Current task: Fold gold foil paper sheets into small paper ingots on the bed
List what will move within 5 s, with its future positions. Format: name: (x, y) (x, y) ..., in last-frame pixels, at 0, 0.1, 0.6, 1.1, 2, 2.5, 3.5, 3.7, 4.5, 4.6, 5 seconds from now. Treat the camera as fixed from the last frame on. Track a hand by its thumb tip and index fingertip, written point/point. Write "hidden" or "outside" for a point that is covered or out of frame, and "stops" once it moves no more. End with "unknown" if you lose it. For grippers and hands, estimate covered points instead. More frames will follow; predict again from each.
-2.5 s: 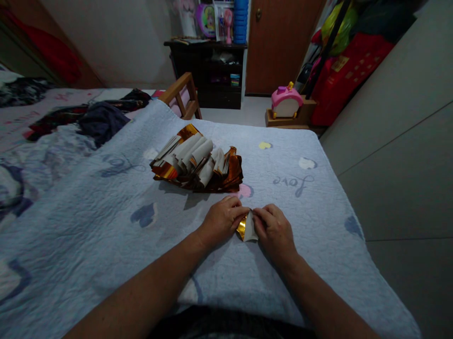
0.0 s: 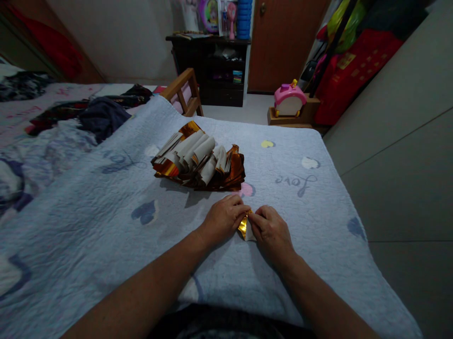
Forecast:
left hand: (247, 213)/(251, 212) (246, 214)/(250, 212) (248, 213)/(250, 214) (248, 215)/(252, 213) (250, 219)/(250, 215) (250, 220)/(251, 215) (251, 220)/(252, 213) (250, 220)/(251, 213) (249, 234)/(252, 213) (249, 229)/(251, 215) (249, 229)/(245, 222)
right hand: (251, 218)/(247, 222) (252, 218)/(248, 222) (256, 225)/(247, 223) (257, 226)/(246, 221) (258, 223)/(248, 217) (270, 227)/(255, 228) (258, 232)/(258, 230) (255, 228)/(257, 228) (253, 226)/(255, 224) (254, 226)/(255, 224) (253, 225)/(253, 220)

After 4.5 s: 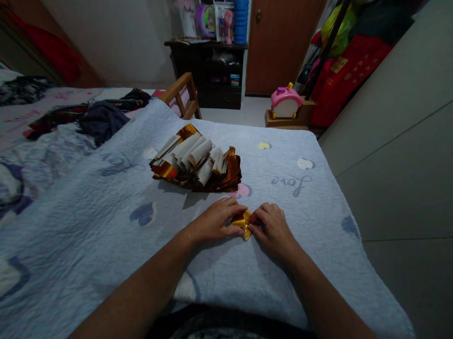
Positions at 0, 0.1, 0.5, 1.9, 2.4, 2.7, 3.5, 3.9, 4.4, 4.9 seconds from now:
gold foil paper sheet: (244, 225) (245, 225) (245, 224) (249, 220) (251, 216) (248, 215) (246, 219) (243, 217) (246, 213) (251, 215)
left hand: (245, 233)/(249, 213) (246, 229)/(248, 215) (245, 228)/(241, 222) (249, 220)/(249, 216) (254, 213)/(250, 212) (252, 211)/(246, 208) (249, 216)/(244, 211) (248, 213)/(245, 205) (254, 218)/(242, 213) (253, 228)/(248, 220)
right hand: (250, 226)/(251, 224) (250, 225)/(252, 224) (249, 224)/(250, 220) (255, 224)/(250, 223) (254, 215)/(253, 217) (254, 225)/(250, 217) (252, 229)/(236, 227) (252, 225)/(240, 226) (250, 223)/(245, 222) (254, 219)/(257, 216)

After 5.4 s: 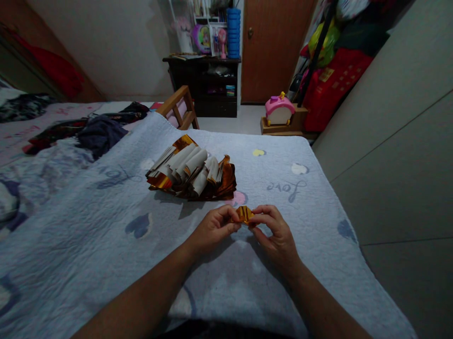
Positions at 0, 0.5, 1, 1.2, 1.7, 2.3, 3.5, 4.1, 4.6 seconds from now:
gold foil paper sheet: (245, 216) (245, 215) (245, 212) (245, 215) (246, 217) (244, 214) (248, 220) (247, 229) (246, 222)
left hand: (244, 227)/(236, 225) (244, 222)/(236, 222) (241, 221)/(235, 221) (241, 222)/(236, 223) (240, 224)/(238, 224) (243, 222)/(240, 223) (244, 220)/(237, 229) (247, 227)/(242, 232) (246, 223)/(242, 226)
right hand: (254, 226)/(249, 221) (253, 223)/(252, 225) (257, 222)/(257, 224) (258, 222)/(257, 221) (258, 223)/(253, 221) (252, 223)/(252, 225) (244, 225)/(247, 231) (247, 221)/(248, 226) (247, 219)/(250, 228)

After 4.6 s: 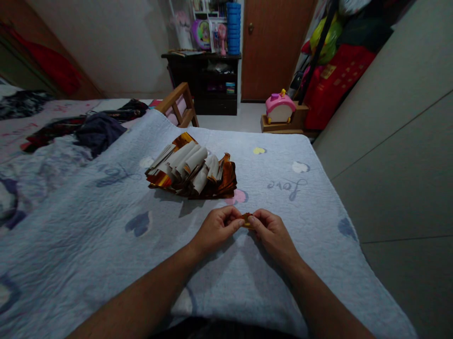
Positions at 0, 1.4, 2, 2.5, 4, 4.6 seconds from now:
left hand: (246, 221)/(242, 225) (247, 229)/(240, 229) (245, 220)/(236, 229) (248, 221)/(242, 228) (242, 216)/(237, 221) (239, 214)/(235, 219)
right hand: (247, 217)/(250, 226) (248, 219)/(249, 227) (249, 221)/(249, 225) (244, 223)/(247, 230) (247, 226)/(251, 234) (251, 228)/(250, 227)

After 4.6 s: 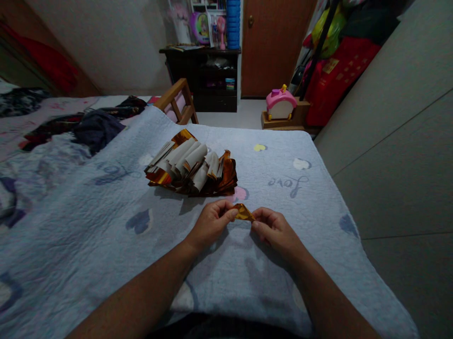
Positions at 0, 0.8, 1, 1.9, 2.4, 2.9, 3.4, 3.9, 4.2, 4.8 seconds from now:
gold foil paper sheet: (242, 213) (250, 218) (250, 216) (252, 218) (252, 216) (250, 219) (251, 223) (252, 228) (250, 224) (250, 214)
left hand: (240, 211)/(236, 216) (247, 221)/(241, 228) (245, 221)/(237, 230) (245, 223)/(236, 230) (244, 220)/(235, 228) (246, 221)/(235, 228) (250, 221)/(244, 228) (249, 223)/(244, 230) (250, 220)/(244, 224) (245, 213)/(243, 209)
right hand: (252, 225)/(251, 225) (246, 224)/(245, 228) (247, 223)/(246, 227) (256, 227)/(260, 230) (263, 224)/(269, 229) (252, 216)/(252, 218) (246, 220)/(249, 224) (257, 209)/(251, 222) (249, 219)/(251, 227) (249, 224)/(255, 206)

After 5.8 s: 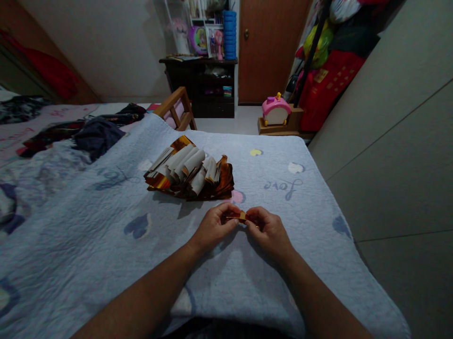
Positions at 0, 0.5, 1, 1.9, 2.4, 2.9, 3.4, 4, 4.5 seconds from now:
right hand: (248, 222)/(245, 220) (251, 221)/(246, 215) (251, 220)/(248, 219) (251, 223)/(240, 215) (250, 219)/(245, 212) (251, 220)/(245, 219) (254, 218)/(255, 221) stops

